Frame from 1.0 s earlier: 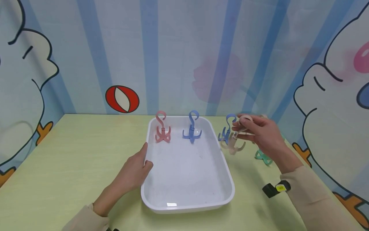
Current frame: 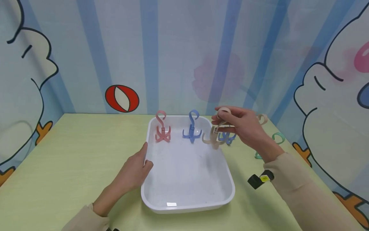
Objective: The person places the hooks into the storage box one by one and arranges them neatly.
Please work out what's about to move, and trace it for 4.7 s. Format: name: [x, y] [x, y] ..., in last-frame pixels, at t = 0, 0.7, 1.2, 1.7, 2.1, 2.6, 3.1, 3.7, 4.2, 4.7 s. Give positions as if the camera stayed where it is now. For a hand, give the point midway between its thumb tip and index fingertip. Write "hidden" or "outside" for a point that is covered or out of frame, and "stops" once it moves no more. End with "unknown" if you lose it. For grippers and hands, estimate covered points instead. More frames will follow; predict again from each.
beige plastic hook: [215, 133] [199, 134] [192, 136] [184, 139] [179, 140] [175, 142] [172, 144] [167, 145] [164, 147] [163, 148]
right hand: [214, 114] [197, 114] [189, 116] [181, 119] [176, 120] [172, 123] [168, 124] [164, 127] [161, 129] [159, 130]

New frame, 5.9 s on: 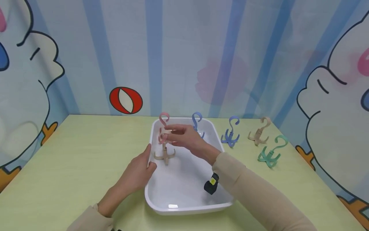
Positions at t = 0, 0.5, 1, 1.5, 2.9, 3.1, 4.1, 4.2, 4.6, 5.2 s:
right hand: [166, 131] [171, 126] [180, 123] [193, 120] [224, 127] [228, 129] [244, 135] [244, 135] [250, 137] [256, 141]

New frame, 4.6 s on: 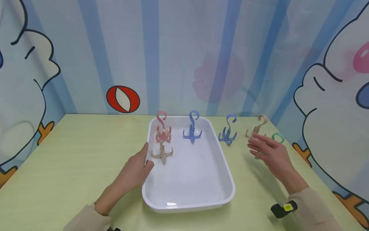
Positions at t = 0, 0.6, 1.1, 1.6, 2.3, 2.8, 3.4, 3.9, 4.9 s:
green plastic hook: [277, 138] [277, 138] [277, 138] [277, 138] [277, 138] [277, 138] [273, 153] [273, 154] [265, 151]
right hand: [247, 135] [253, 138] [259, 143] [266, 147] [271, 141] [271, 139] [266, 137] [265, 137] [258, 133]

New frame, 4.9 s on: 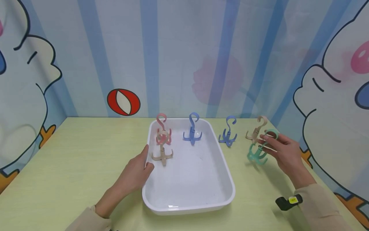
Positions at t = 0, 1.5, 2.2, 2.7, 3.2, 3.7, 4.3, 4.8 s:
green plastic hook: [259, 150] [251, 149] [248, 149] [244, 148] [240, 147] [235, 147] [230, 146] [224, 144]
right hand: [258, 134] [249, 131] [246, 131] [242, 129] [239, 128] [235, 128] [229, 126] [224, 126]

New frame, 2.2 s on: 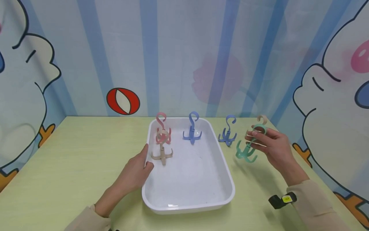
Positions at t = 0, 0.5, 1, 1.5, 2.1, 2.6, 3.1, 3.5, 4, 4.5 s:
green plastic hook: [248, 148] [244, 147] [239, 146] [235, 146] [230, 145] [224, 143] [216, 143] [213, 141] [212, 142] [207, 144]
right hand: [246, 130] [242, 128] [238, 128] [234, 127] [229, 125] [224, 125] [217, 125] [214, 125] [209, 125] [203, 127]

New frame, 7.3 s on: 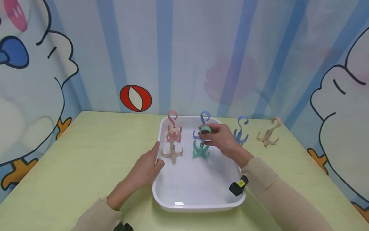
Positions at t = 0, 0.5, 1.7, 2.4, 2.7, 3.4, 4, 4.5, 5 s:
right hand: [198, 131] [202, 123] [237, 109] [241, 110] [241, 112] [236, 116] [230, 118] [231, 119] [236, 117]

